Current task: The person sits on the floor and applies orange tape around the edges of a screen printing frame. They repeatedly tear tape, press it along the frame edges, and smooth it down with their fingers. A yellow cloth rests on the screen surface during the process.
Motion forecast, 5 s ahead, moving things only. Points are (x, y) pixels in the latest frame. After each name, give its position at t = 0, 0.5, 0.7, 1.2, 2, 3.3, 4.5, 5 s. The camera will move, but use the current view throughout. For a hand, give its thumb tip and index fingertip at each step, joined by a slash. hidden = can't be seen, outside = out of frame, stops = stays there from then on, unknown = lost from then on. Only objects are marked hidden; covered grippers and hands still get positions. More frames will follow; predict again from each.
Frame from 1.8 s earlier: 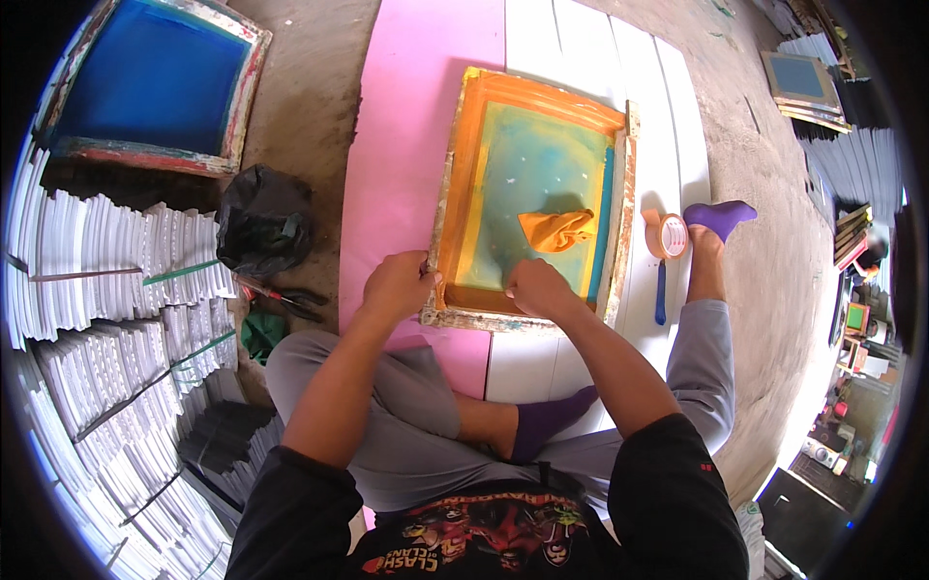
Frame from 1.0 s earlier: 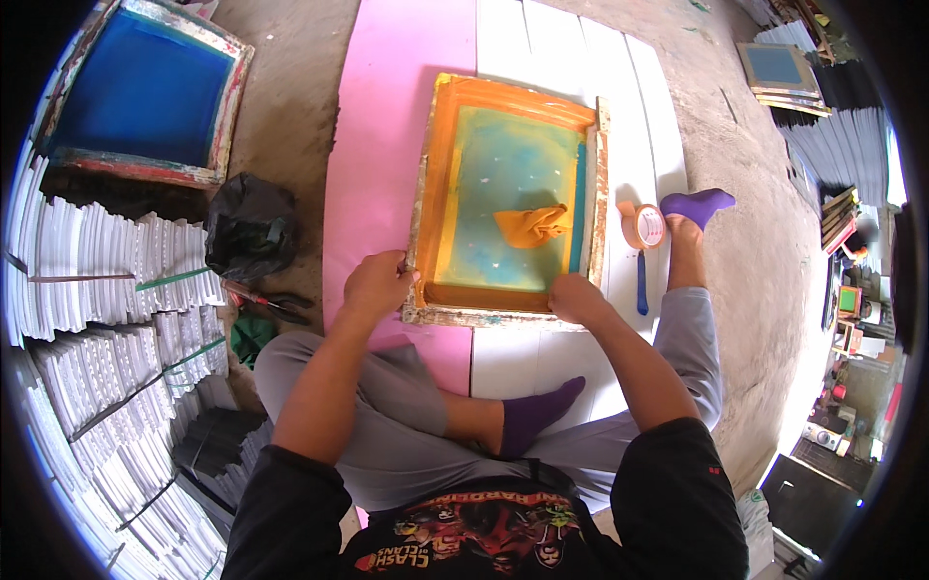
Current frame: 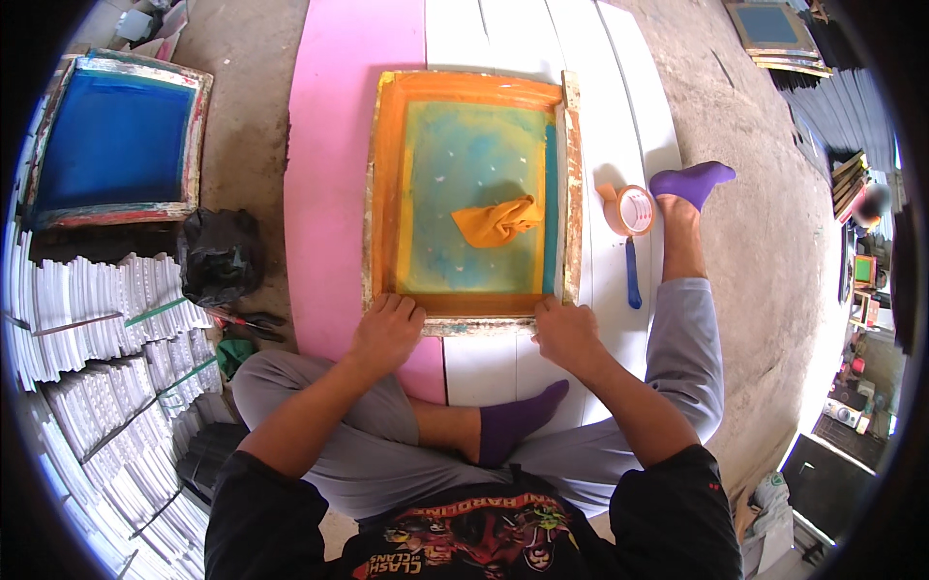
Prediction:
left hand: (414, 326)/(413, 320) (409, 319)/(406, 319) (407, 318)/(406, 316) (395, 321)/(395, 315) (405, 343)/(400, 324) (411, 336)/(410, 321) (379, 296)/(365, 282) (382, 294)/(367, 279)
right hand: (537, 340)/(545, 320) (471, 331)/(464, 315) (440, 336)/(436, 312) (461, 345)/(468, 320) (559, 311)/(557, 293) (524, 328)/(528, 305) (403, 341)/(404, 314) (413, 297)/(410, 300)

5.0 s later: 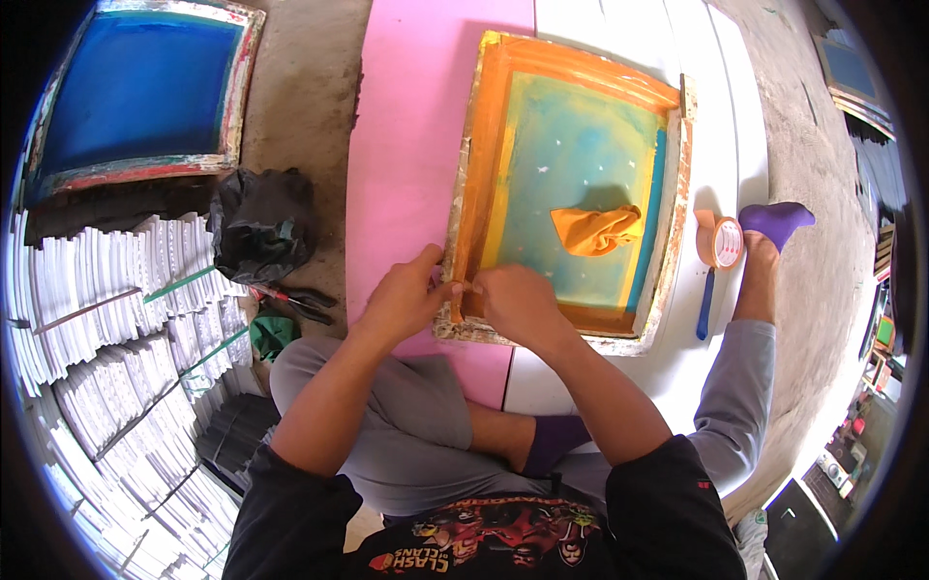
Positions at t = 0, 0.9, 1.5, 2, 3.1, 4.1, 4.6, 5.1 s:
yellow cloth: (595, 229) (627, 221) (804, 439) (774, 443) (761, 396) (587, 157) stops
roll of orange tape: (720, 242) (720, 242) (720, 242) (720, 242) (720, 242) (722, 239) (729, 246) (715, 340)
left hand: (454, 286)/(438, 266) (449, 265)/(429, 245) (506, 197)/(500, 187) (672, 251)/(666, 244) (727, 378)/(705, 383) (653, 226)/(665, 196) (683, 214)/(679, 208) (677, 277)/(652, 260)
right hand: (487, 293)/(482, 294) (654, 225)/(653, 219) (784, 423)/(785, 419) (772, 456)/(772, 454) (814, 397)/(797, 410) (680, 249)/(703, 236) (693, 249)/(702, 245) (699, 318)/(696, 299)

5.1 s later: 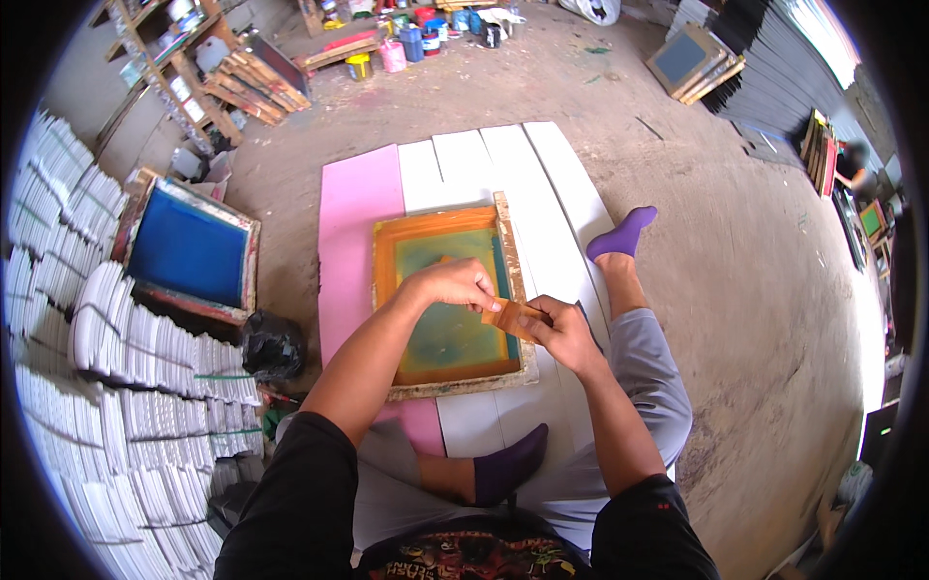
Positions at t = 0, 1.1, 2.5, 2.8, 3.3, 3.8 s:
roll of orange tape: (525, 322) (504, 371) (540, 380) (569, 373) (579, 382) (568, 367)
strip of orange tape: hidden hidden (458, 374) (459, 381) (473, 397) (469, 385)
left hand: (501, 308)/(488, 308) (473, 359)/(465, 361) (412, 366)/(409, 368) (381, 379)/(381, 382) (396, 397)/(395, 399) (397, 393)/(395, 390)
right hand: (526, 322)/(528, 316) (497, 379)/(501, 368) (529, 396)/(530, 367) (559, 395)/(560, 361) (568, 395)/(574, 371) (551, 373)/(565, 366)

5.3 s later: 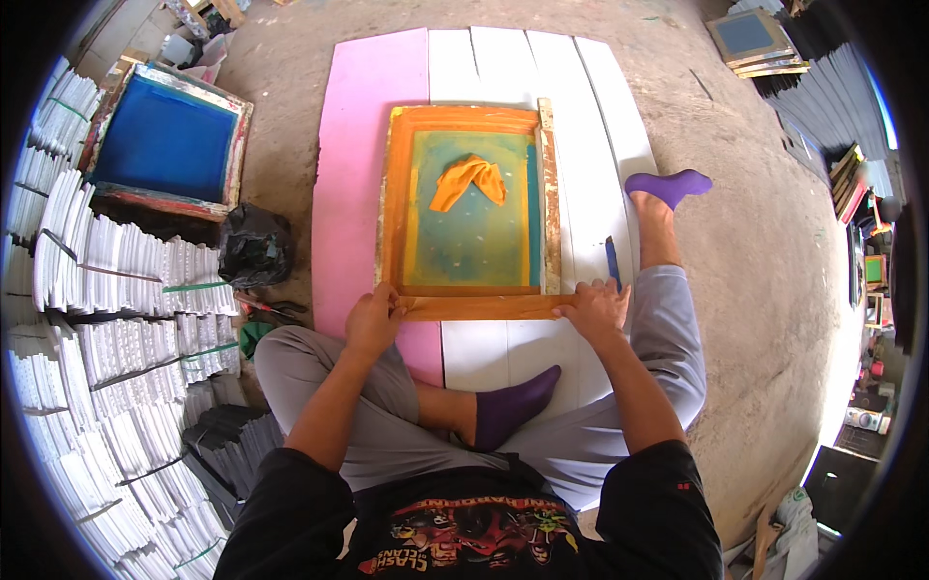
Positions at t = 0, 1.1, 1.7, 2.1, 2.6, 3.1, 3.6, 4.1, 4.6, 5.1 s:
roll of orange tape: (584, 304) (594, 310) (594, 310) (594, 310) (594, 310) (594, 310) (589, 306) (609, 315) (602, 205) (601, 206)
blue utility knife: (613, 262) (604, 253) (557, 307) (553, 305) (552, 305) (552, 323) (594, 287) (626, 307) (602, 218) (592, 262)
right hand: (558, 309)/(582, 297) (605, 264)/(615, 259) (556, 331)/(562, 304) (554, 330)/(558, 300) (553, 331)/(558, 304) (553, 353)/(554, 322) (587, 299)/(604, 284) (611, 320)/(621, 306) (591, 227)/(604, 220) (573, 266)/(589, 251)

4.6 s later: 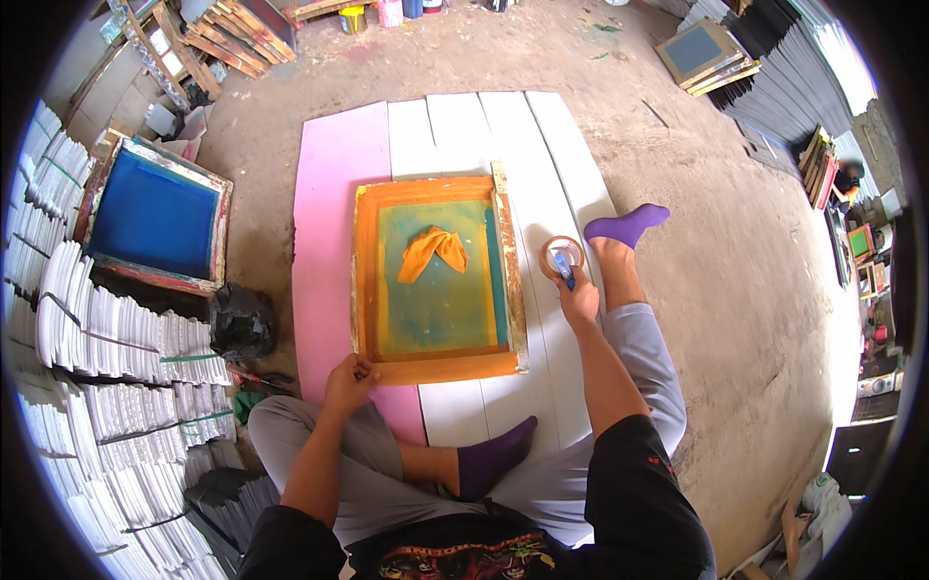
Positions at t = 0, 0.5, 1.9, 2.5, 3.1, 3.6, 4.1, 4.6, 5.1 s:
blue utility knife: (565, 268) (556, 313) (562, 318) stops
strip of orange tape: (444, 368) (441, 369) (438, 354) (436, 354) (432, 350) (437, 361) (439, 368) stops
left hand: (377, 375)/(367, 369) (372, 375)/(364, 368) (368, 356)/(365, 360) (365, 355)/(364, 356) (365, 351)/(357, 351) (371, 367)/(369, 362) (372, 373)/(373, 371) (371, 379)/(373, 380) (373, 381)/(370, 382)
right hand: (555, 279)/(567, 270) (540, 319)/(553, 303) (517, 339)/(519, 337) (517, 342)/(518, 337) (514, 347)/(514, 340) (515, 355)/(511, 353) (515, 360)/(510, 361) (525, 372)/(513, 367) (520, 364)/(511, 361)

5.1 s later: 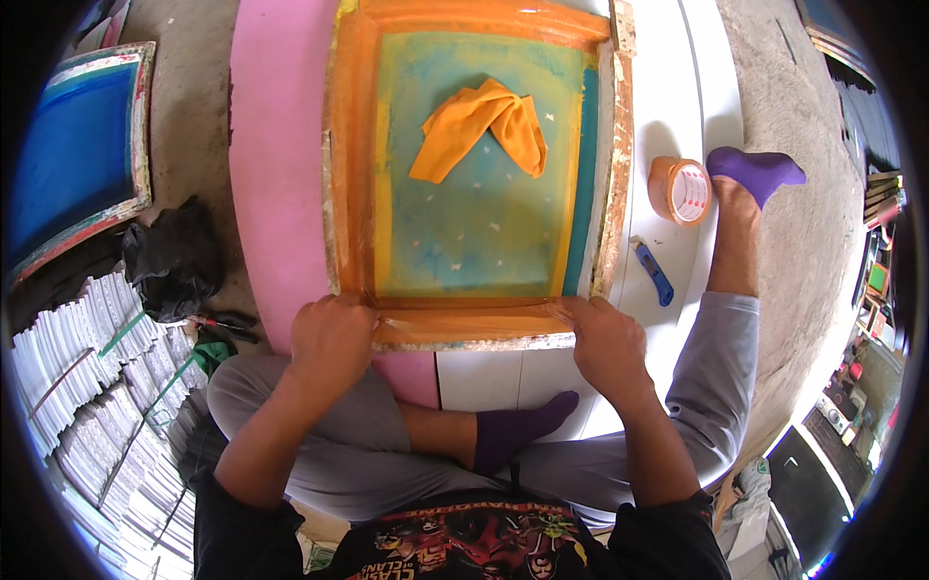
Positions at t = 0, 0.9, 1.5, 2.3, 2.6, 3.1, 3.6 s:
strip of orange tape: (469, 323) (472, 321) (473, 322) (477, 319) (482, 320) (485, 319) (478, 302)
left hand: (368, 325)/(364, 324) (371, 325)/(371, 319) (371, 323)/(367, 322) (368, 331)/(360, 326) (406, 357)/(411, 317) (406, 346)/(417, 315) (396, 328)/(419, 302)
right hand: (583, 324)/(570, 312) (585, 330)/(569, 317) (579, 328)/(574, 326) (586, 340)/(583, 304) (559, 357)/(559, 315) (558, 345)/(559, 314) (560, 324)/(560, 298)

